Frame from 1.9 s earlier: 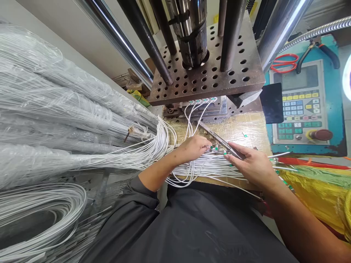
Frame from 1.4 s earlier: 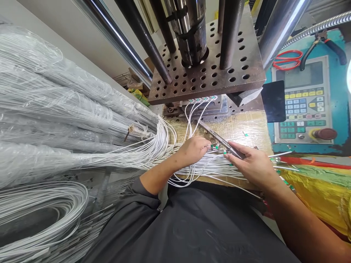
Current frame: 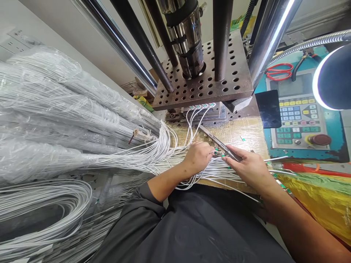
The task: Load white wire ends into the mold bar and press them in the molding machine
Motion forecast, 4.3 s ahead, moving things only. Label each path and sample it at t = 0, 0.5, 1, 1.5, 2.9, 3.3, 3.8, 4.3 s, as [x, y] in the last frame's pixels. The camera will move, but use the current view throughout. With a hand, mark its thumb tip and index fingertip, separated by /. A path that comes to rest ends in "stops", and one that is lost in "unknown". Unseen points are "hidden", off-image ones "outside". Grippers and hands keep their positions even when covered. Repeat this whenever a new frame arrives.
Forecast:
left hand: [213, 152]/[215, 152] [202, 142]/[204, 146] [201, 144]/[201, 146] [206, 147]/[209, 150] [203, 140]/[207, 139] [205, 140]/[206, 143] stops

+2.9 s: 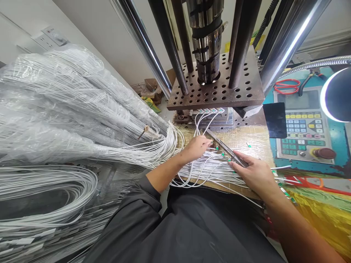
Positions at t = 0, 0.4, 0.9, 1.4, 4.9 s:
steel mold bar: [226, 148] [226, 148] [226, 148] [226, 148] [234, 150]
steel mold bar: [211, 111] [211, 111] [211, 111] [211, 111] [247, 135]
bunch of white wires with molded ends: [201, 124] [201, 124] [201, 124] [201, 124] [177, 135]
left hand: [210, 143]/[213, 143] [212, 143]/[212, 146] [211, 145]/[212, 148] [210, 144]/[211, 147] [166, 118]/[161, 116]
right hand: [231, 161]/[233, 152] [231, 161]/[233, 152] [231, 161]/[233, 152] [231, 162]/[233, 152] [264, 142]/[265, 140]

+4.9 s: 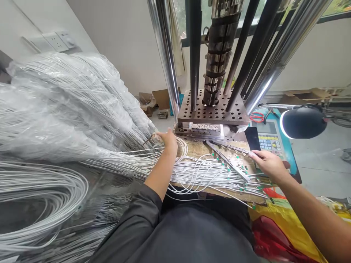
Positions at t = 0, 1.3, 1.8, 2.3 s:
steel mold bar: [226, 160] [211, 129] [212, 130] [210, 133]
steel mold bar: [235, 148] [223, 144] stops
bunch of white wires with green tips: [197, 168] [199, 143] [199, 142] [199, 146]
left hand: [172, 128]/[167, 126] [203, 127]/[201, 124] [198, 125]/[197, 125] [202, 131]/[202, 131]
right hand: [248, 153]/[248, 153] [217, 128]/[218, 118] unknown

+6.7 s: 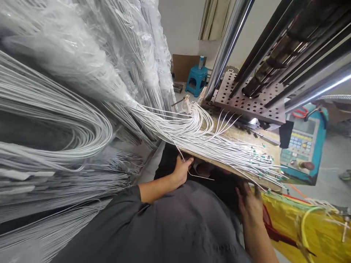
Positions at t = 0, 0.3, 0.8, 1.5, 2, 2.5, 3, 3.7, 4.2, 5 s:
small bunch of white wires with green connectors: hidden hidden [244, 155] [248, 148] [250, 151] [253, 145] [258, 146] [259, 146] [264, 149] [266, 150]
left hand: [194, 159]/[186, 154] [216, 164]/[224, 171] [247, 159]/[246, 156] [247, 148]/[245, 149] [248, 153]/[244, 153] [253, 148]/[248, 149] [263, 151]/[251, 150] [265, 148]/[253, 147] [270, 155]/[255, 156] [271, 148]/[264, 151]

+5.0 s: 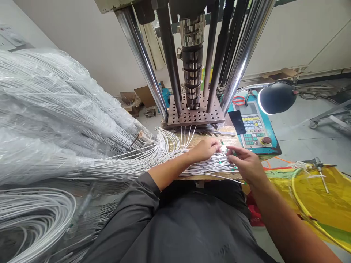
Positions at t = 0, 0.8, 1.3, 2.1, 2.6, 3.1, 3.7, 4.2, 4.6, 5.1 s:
steel mold bar: [218, 134] [218, 134] [220, 135] [214, 140] [213, 139] [213, 139] stops
small bunch of white wires with green connectors: [218, 148] [211, 152] [209, 149] [213, 145] [214, 144] stops
left hand: [220, 145]/[218, 149] [221, 152]/[216, 153] [216, 149]/[213, 150] [222, 146]/[213, 143] [224, 145]/[214, 143] stops
right hand: [227, 155]/[227, 148] [217, 153]/[212, 141] [229, 138]/[226, 131] [225, 143]/[216, 136] [220, 146]/[216, 136] stops

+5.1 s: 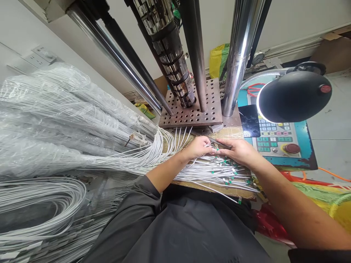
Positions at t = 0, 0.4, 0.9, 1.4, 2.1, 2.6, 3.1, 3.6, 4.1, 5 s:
small bunch of white wires with green connectors: [209, 148] [209, 149] [208, 151] [207, 150] [204, 150] [205, 152] stops
left hand: [219, 152]/[210, 147] [217, 151]/[209, 148] [215, 154]/[210, 152] [216, 153]/[210, 150] [207, 148]/[208, 148] [206, 150]/[209, 151] [207, 150]/[210, 152] [209, 148]/[209, 148] [203, 145]/[205, 145] [204, 146]/[205, 149]

